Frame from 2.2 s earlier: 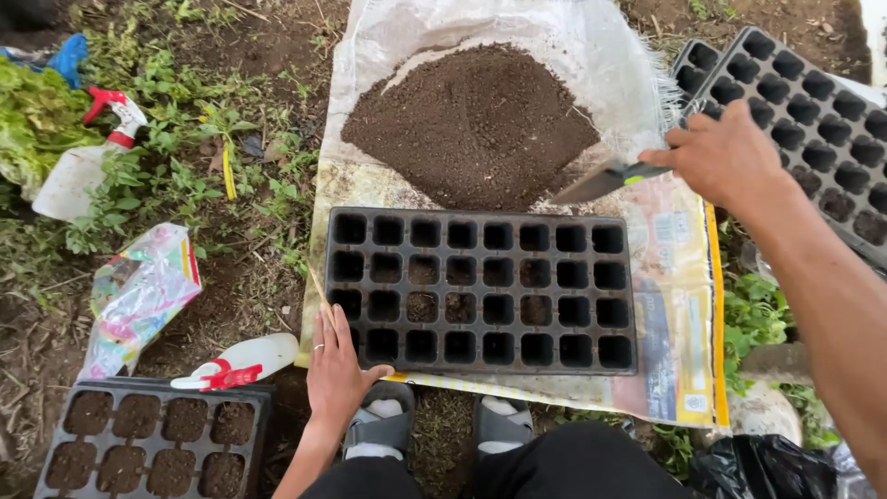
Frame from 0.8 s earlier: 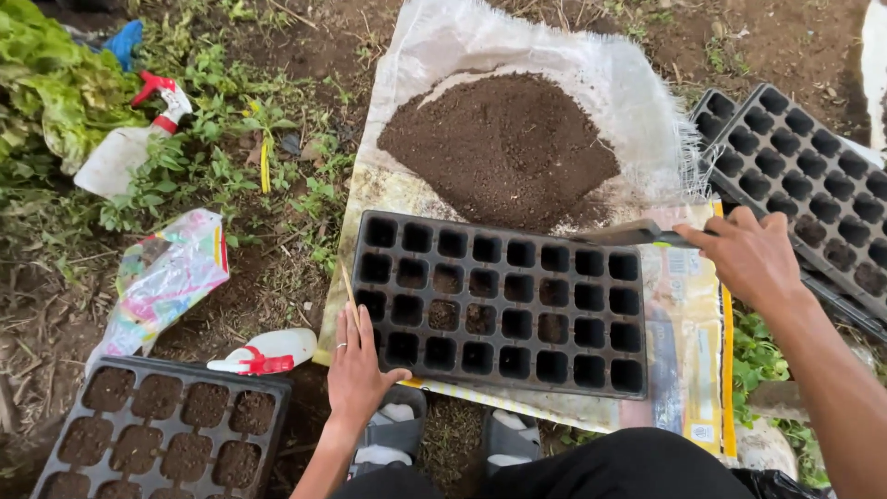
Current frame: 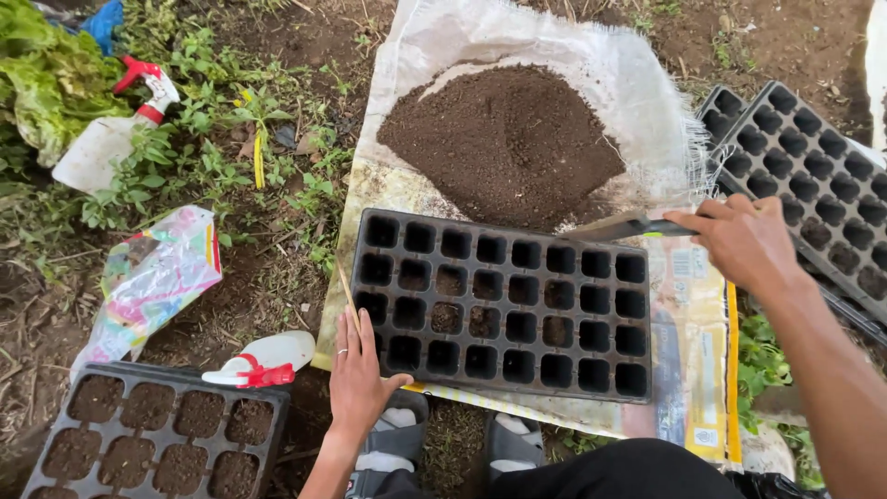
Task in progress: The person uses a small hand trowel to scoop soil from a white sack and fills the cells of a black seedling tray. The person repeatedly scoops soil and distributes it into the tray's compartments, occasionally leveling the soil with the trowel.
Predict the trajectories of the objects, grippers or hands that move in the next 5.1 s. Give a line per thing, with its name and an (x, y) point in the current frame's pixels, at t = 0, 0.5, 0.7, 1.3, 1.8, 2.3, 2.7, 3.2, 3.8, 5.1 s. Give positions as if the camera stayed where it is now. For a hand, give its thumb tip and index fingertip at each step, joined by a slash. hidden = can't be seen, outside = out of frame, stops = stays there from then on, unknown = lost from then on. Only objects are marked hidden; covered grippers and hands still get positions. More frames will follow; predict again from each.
hand trowel with black and green handle: (631, 226) (517, 208) (464, 210) (611, 223) (632, 205) (538, 192) (553, 176) (565, 170) (630, 238) (604, 305)
thin wooden stick: (348, 292) (347, 293) (346, 291) (347, 293) (349, 290) (349, 283) (353, 285) (349, 289) (350, 290) (445, 375)
left hand: (414, 379)/(361, 311) (413, 378)/(360, 308) (412, 378)/(361, 308) (413, 378)/(359, 309) (410, 381)/(359, 307) (411, 381)/(361, 304) (413, 380)/(364, 303) (412, 379)/(364, 307) (411, 381)/(364, 306) (441, 408)/(435, 392)
right hand: (695, 237)/(668, 212) (584, 216)/(539, 199) (521, 234)/(485, 210) (691, 237)/(646, 212) (674, 234)/(666, 226) (545, 214)/(535, 220) (551, 214)/(545, 208) (564, 208)/(556, 203) (653, 287)/(656, 302) (626, 351)/(633, 322)

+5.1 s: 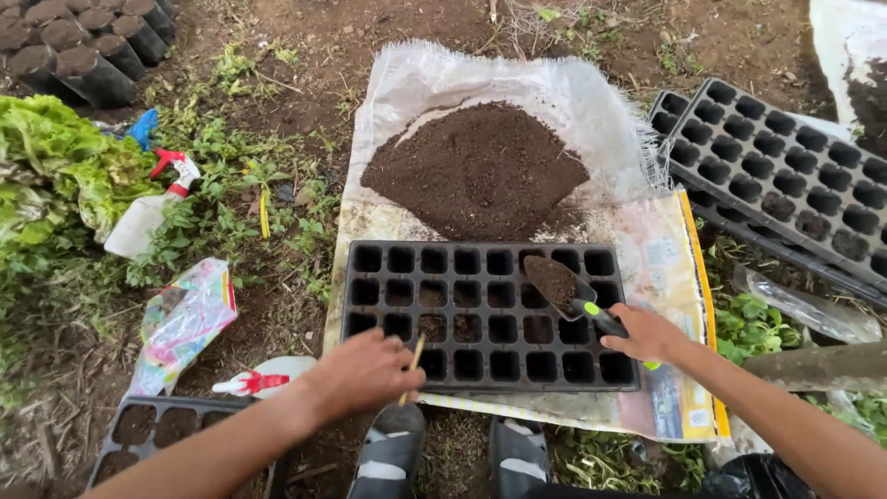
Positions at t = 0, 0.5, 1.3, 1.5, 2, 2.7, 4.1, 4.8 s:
hand trowel with black and green handle: (578, 299) (566, 306) (535, 295) (548, 297) (537, 309) (517, 295) (529, 291) (510, 297)
thin wooden stick: (413, 366) (439, 399) (391, 431) (396, 433) (396, 438) (397, 445) hidden hidden
left hand: (411, 395)/(405, 382) (440, 418)/(447, 408) (404, 429)/(410, 419) (404, 431)/(410, 423) (412, 439)/(396, 436) (397, 449)/(387, 448) (480, 466)/(427, 456) (499, 465)/(481, 460)
right hand: (603, 339)/(609, 312) (604, 333)/(595, 311) (583, 310)/(568, 285) (606, 307)/(584, 285) (583, 320)/(569, 301) (568, 290)/(555, 293) (574, 314)/(554, 286) (545, 325)/(532, 292)

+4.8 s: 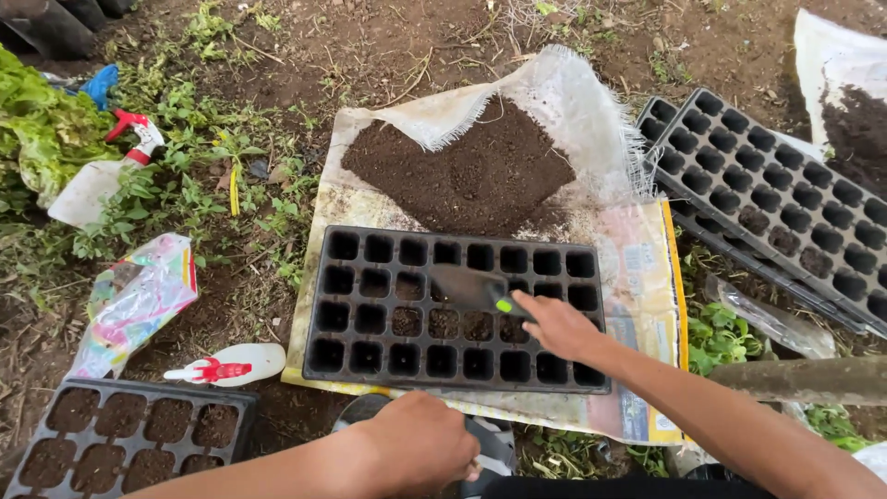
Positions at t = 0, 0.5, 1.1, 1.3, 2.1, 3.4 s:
hand trowel with black and green handle: (491, 297) (539, 279) (489, 276) (522, 283) (443, 284) (520, 310)
left hand: (472, 472)/(454, 465) (414, 475)/(380, 466) (376, 476)/(347, 475) (402, 473)/(383, 470) (428, 438)/(408, 437) (411, 439)/(397, 439)
right hand: (524, 327)/(513, 293) (580, 305)/(563, 272) (551, 287)/(505, 266) (590, 287)/(541, 271) (506, 300)/(461, 278) (565, 329)/(545, 299)

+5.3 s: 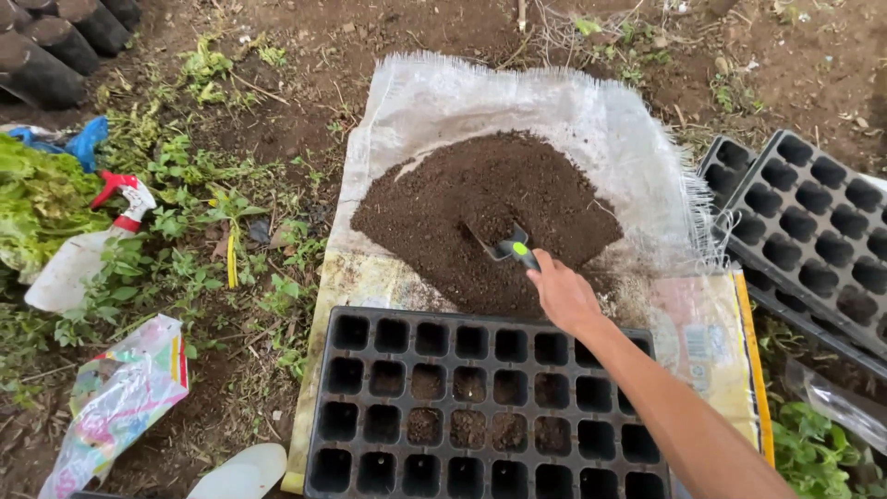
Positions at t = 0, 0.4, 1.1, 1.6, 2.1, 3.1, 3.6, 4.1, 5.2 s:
hand trowel with black and green handle: (510, 241) (541, 269) (523, 414) (537, 411) (448, 404) (510, 372) (506, 377) (526, 417) (539, 422)
right hand: (528, 273)/(535, 256) (564, 306)/(568, 282) (572, 453)/(560, 411) (589, 442)/(577, 401) (497, 437)/(489, 403) (556, 422)/(550, 383) (553, 423)/(539, 375) (582, 457)/(561, 411) (589, 466)/(573, 426)

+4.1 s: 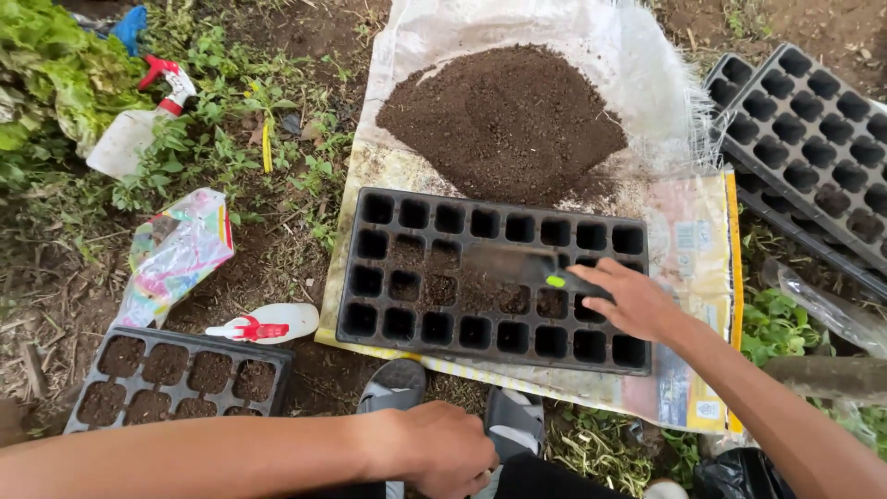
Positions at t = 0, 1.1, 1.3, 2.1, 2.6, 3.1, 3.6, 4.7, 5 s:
hand trowel with black and green handle: (539, 272) (549, 282) (532, 304) (484, 281) (493, 308) (492, 290) (454, 327) (469, 305) (467, 322)
thin wooden stick: hidden hidden (554, 426) (469, 379) (470, 384) (452, 381) (432, 392) (429, 387) (436, 388)
left hand: (482, 475)/(465, 473) (547, 494)/(520, 477) (557, 436)/(572, 435) (462, 382)/(480, 390) (463, 388)/(485, 396) (451, 387)/(465, 393) (430, 394)/(448, 401) (428, 390)/(443, 398) (435, 391)/(450, 397)
right hand: (586, 300)/(569, 266) (591, 313)/(578, 285) (577, 327)/(560, 296) (528, 310)/(512, 280) (540, 331)/(522, 300) (519, 330)/(521, 294) (489, 360)/(483, 325) (501, 347)/(497, 307) (504, 357)/(497, 321)

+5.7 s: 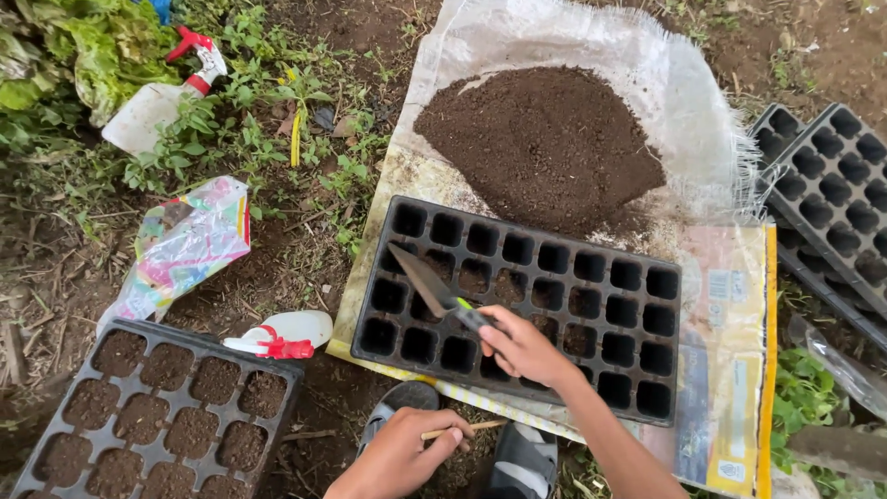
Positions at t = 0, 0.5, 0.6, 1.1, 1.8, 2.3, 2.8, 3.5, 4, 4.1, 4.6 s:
hand trowel with black and green handle: (446, 299) (435, 298) (469, 285) (603, 257) (550, 161) (555, 171) (586, 256) (602, 356) (603, 354) (604, 354) (582, 335)
thin wooden stick: (462, 430) (463, 426) (458, 426) (457, 411) (463, 392) (469, 405) (465, 407) (453, 420) (460, 417) (459, 416) (475, 407)
left hand: (460, 429)/(473, 442) (458, 420)/(475, 437) (451, 422)/(469, 436) (446, 403)/(466, 415) (452, 382)/(471, 389) (462, 395)/(480, 406) (452, 400)/(472, 412) (438, 414)/(456, 425) (448, 407)/(465, 419) (449, 405)/(465, 417) (466, 394)/(480, 410)
right hand: (483, 332)/(468, 319) (464, 328)/(452, 316) (498, 322)/(486, 309) (623, 308)/(620, 285) (547, 192)/(564, 176) (562, 204)/(560, 192) (588, 313)/(596, 288) (605, 417)/(623, 385) (609, 421)/(620, 386) (612, 422)/(625, 386) (594, 397)/(607, 363)

